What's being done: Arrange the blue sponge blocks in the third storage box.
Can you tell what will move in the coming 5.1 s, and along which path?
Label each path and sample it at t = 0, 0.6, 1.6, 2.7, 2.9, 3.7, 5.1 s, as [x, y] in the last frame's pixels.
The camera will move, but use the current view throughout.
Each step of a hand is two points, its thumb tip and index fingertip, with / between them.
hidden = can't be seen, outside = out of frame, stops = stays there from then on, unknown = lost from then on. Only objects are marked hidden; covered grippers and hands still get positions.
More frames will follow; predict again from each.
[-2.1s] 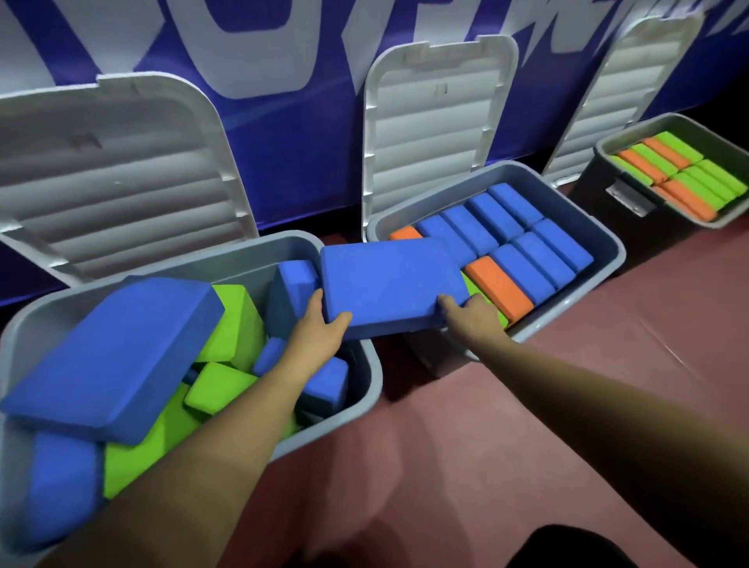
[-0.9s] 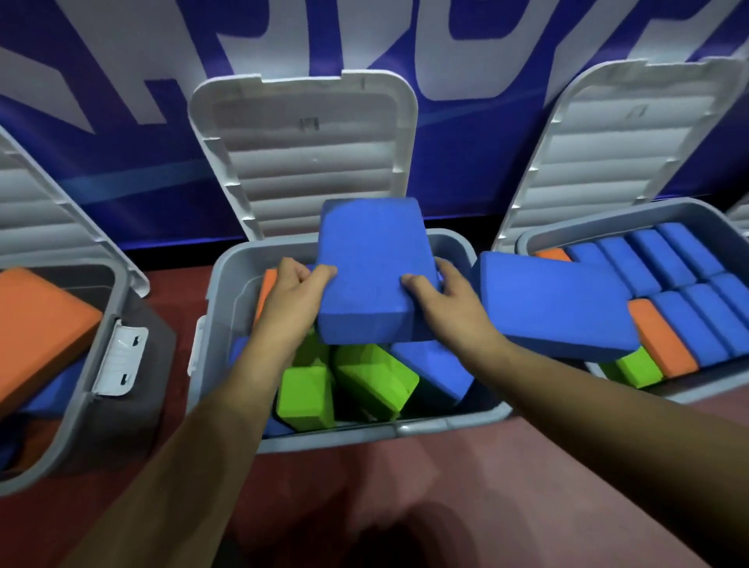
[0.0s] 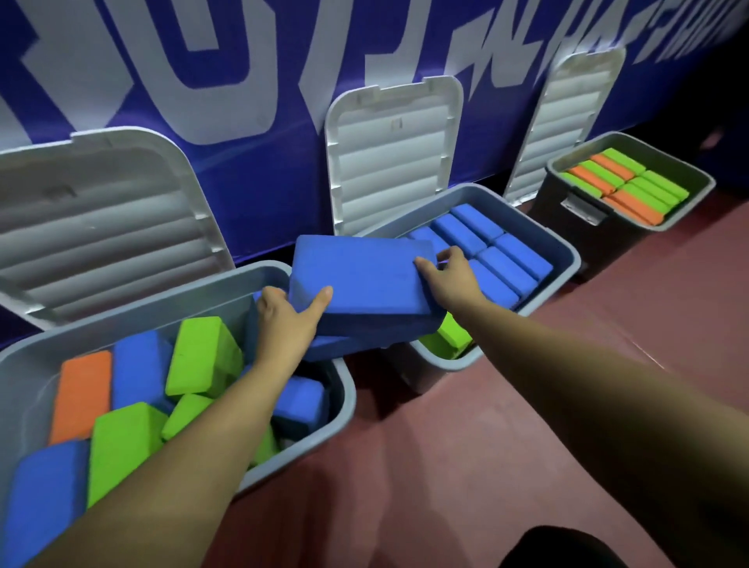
blue sponge block with a scuffed corner: [365, 283] [386, 277] stops
green sponge block: [123, 447] [123, 447] [108, 475] [58, 483] [41, 477] [119, 496] [119, 496]
green sponge block: [193, 418] [193, 418] [184, 427] [151, 423] [139, 413] [133, 426] [190, 458]
left hand: [328, 290]/[292, 301] [188, 412]/[181, 388] [141, 444]/[89, 410] [89, 436]/[49, 395] [71, 424]/[29, 384] [28, 462]/[11, 446] [93, 478]/[81, 446]
right hand: [417, 258]/[436, 262] [217, 361]/[222, 341] [187, 456]/[216, 402] [122, 418]/[174, 370] [94, 389]/[163, 343] [40, 466]/[80, 379] [134, 460]/[130, 413]

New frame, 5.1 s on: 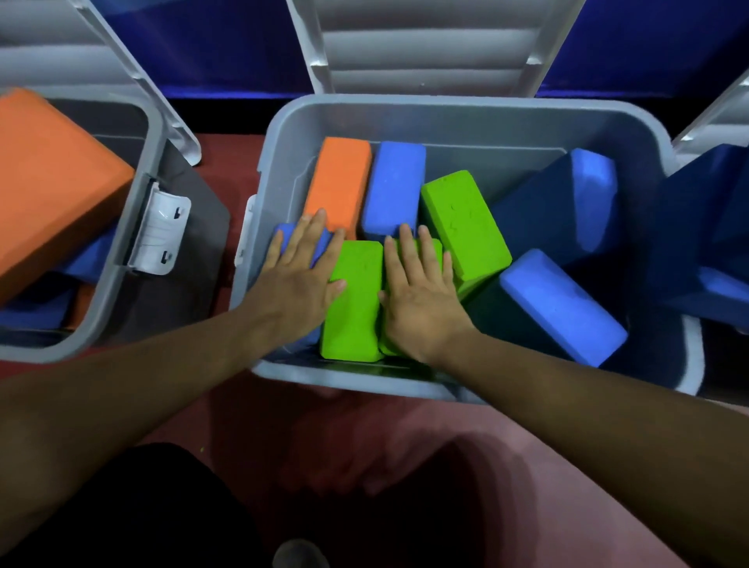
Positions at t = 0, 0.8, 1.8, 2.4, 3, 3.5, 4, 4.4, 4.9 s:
blue sponge block with a scuffed corner: [735, 217] [735, 217] [735, 217] [735, 217] [735, 217] outside outside [643, 227] [556, 268]
green sponge block: [465, 228] [478, 230] [465, 194] [460, 189] stops
blue sponge block: [559, 307] [559, 307] [533, 298] [527, 277] [498, 301] [494, 322] stops
left hand: [344, 283]/[336, 242] [464, 238]/[459, 211] [497, 218]/[500, 173] [432, 263]/[441, 206] [454, 255]/[458, 217] outside outside [541, 364]/[502, 245] [494, 342]/[492, 248]
right hand: [384, 288]/[394, 235] [503, 286]/[528, 255] [541, 344]/[581, 312] [492, 316]/[564, 229] [498, 313]/[529, 264] outside outside outside [558, 313]/[583, 270]

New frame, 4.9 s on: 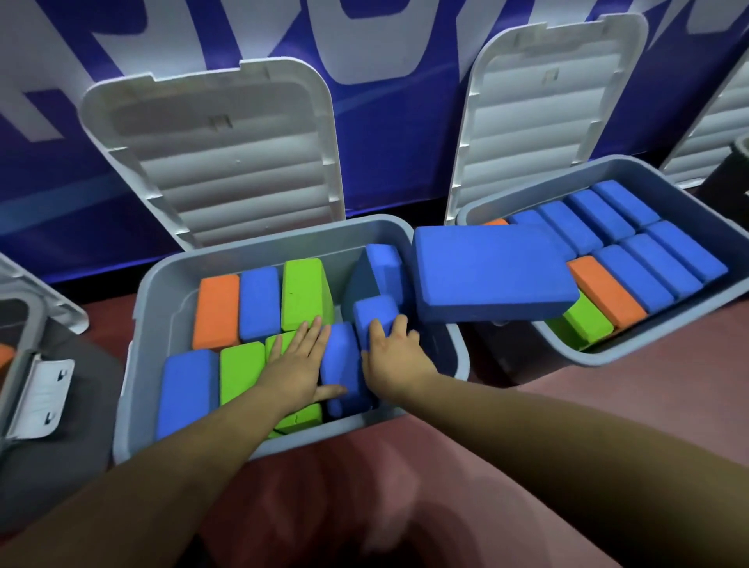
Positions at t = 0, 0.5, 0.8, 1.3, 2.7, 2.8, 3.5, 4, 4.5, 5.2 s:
blue sponge block: [491, 272] [491, 272] [489, 270] [358, 228] [219, 300] [219, 300] [219, 300] [231, 299] [255, 291] [387, 239]
blue sponge block with a scuffed corner: [377, 322] [397, 353] stops
blue sponge block: [380, 275] [380, 275] [380, 275] [380, 275] [345, 277] [347, 276] [337, 277] stops
left hand: [346, 388]/[326, 322] [366, 279]/[362, 285] [459, 265]/[414, 266] [298, 231]/[272, 239] [335, 314]/[303, 288] [332, 315]/[304, 288] [335, 319]/[307, 286] [228, 309]/[195, 272] [242, 282]/[200, 301] [379, 338]/[344, 282]
right hand: [369, 351]/[379, 317] [413, 292]/[422, 292] [505, 266]/[569, 256] [415, 226]/[442, 226] [336, 297]/[369, 283] [335, 293]/[366, 264] [326, 290]/[353, 257] [266, 286]/[291, 296] [274, 282]/[287, 253] [364, 199]/[393, 159]

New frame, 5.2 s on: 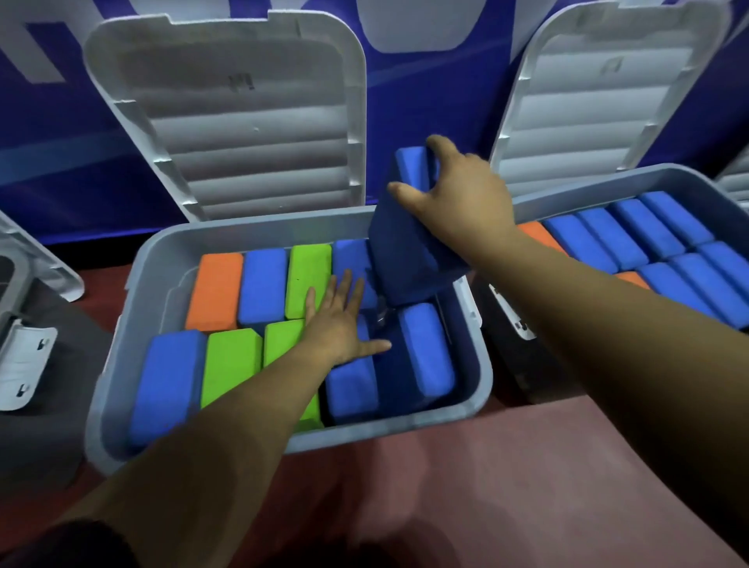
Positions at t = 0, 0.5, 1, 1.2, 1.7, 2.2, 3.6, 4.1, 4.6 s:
blue sponge block: [415, 228] [403, 251] [391, 259] [392, 261] [398, 266] stops
blue sponge block with a scuffed corner: [424, 349] [424, 349] [424, 349] [424, 349] [391, 355] [391, 350] [404, 340] stops
green sponge block: [231, 364] [231, 364] [231, 364] [231, 364] [231, 364] [231, 364] [231, 364] [254, 379] [256, 375]
green sponge block: [289, 363] [289, 363] [289, 363] [289, 363] [289, 363] [289, 363] [308, 372] stops
blue sponge block: [167, 384] [167, 384] [167, 384] [167, 384] [167, 384] [167, 384] [167, 384] [167, 384] [180, 394]
left hand: [392, 339]/[358, 273] [385, 343]/[357, 278] [372, 343]/[351, 278] [370, 346]/[353, 278] [362, 372]/[325, 308] [361, 371]/[332, 309] [313, 364]/[303, 299] [272, 375]/[254, 297] [209, 391]/[205, 306]
right hand: [395, 179]/[433, 136] [383, 223]/[411, 186] [379, 264]/[397, 236] [385, 282]/[398, 250] [381, 353]/[405, 322] [380, 353]/[412, 313] [320, 365]/[326, 317] [283, 366]/[295, 306] [288, 361]/[282, 317]

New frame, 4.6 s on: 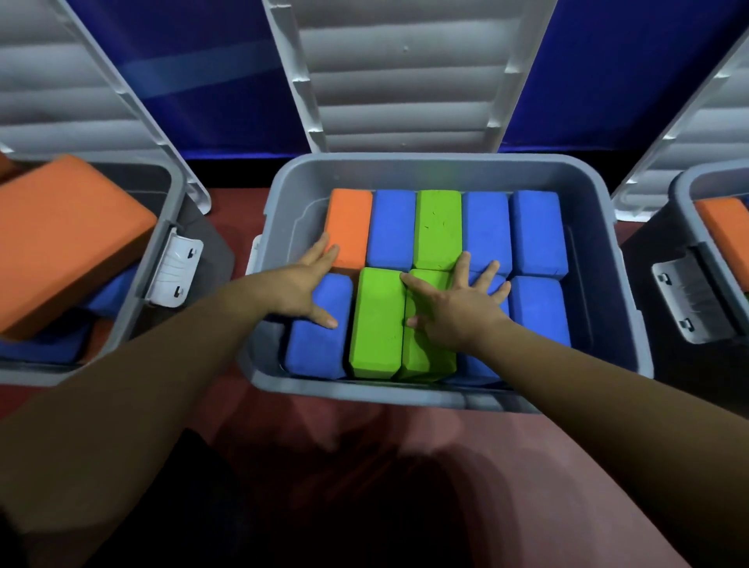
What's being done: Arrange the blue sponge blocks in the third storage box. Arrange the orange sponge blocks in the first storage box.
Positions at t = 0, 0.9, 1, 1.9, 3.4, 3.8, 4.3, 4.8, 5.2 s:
left hand: [331, 326]/[331, 242] [389, 281]/[382, 241] [390, 281]/[381, 242] unknown
right hand: [408, 313]/[407, 267] [422, 278]/[435, 240] [422, 277]/[436, 241] unknown

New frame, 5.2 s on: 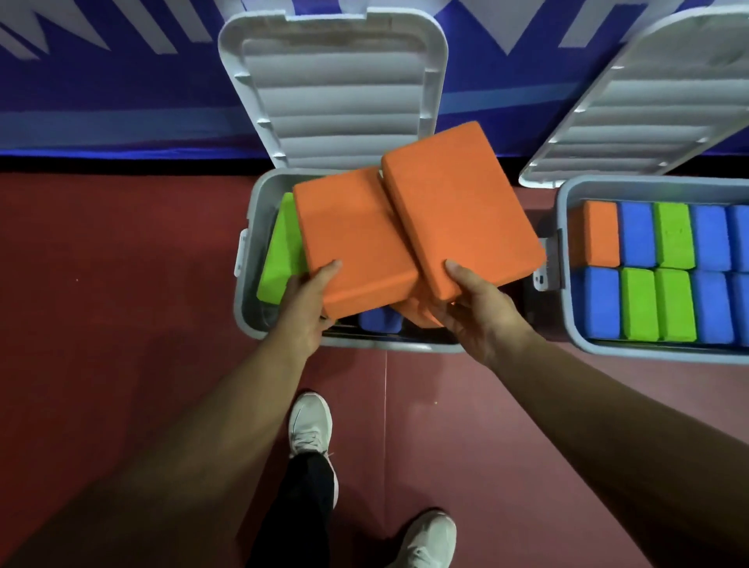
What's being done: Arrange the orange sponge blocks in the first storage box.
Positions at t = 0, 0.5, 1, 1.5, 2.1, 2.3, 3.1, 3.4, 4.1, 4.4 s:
orange sponge block: [461, 208] [580, 256] [495, 287] stops
orange sponge block: [355, 241] [505, 219] [575, 238] [533, 295] stops
orange sponge block: [419, 310] [419, 310] [419, 310] [419, 310] [422, 264] [417, 218] [572, 209] [578, 212] stops
blue sponge block: [380, 320] [380, 320] [380, 320] [380, 320] [380, 320] [380, 320] [380, 320] [380, 320] [386, 276] [373, 259]
left hand: [341, 264]/[329, 266] [477, 246]/[438, 240] [537, 239]/[506, 235] [491, 223]/[485, 214] [415, 272]/[389, 257] [387, 225]/[375, 220] [533, 229]/[528, 201] [457, 223]/[457, 209] [392, 289]/[374, 283] [374, 262]/[348, 239]
right hand: [442, 266]/[446, 272] [593, 270]/[596, 273] [615, 243]/[603, 253] [555, 236]/[574, 218] [431, 278]/[423, 267] [456, 244]/[471, 221] [607, 255]/[611, 263] [540, 236]/[560, 210] [382, 308]/[396, 280] [385, 286]/[387, 261]

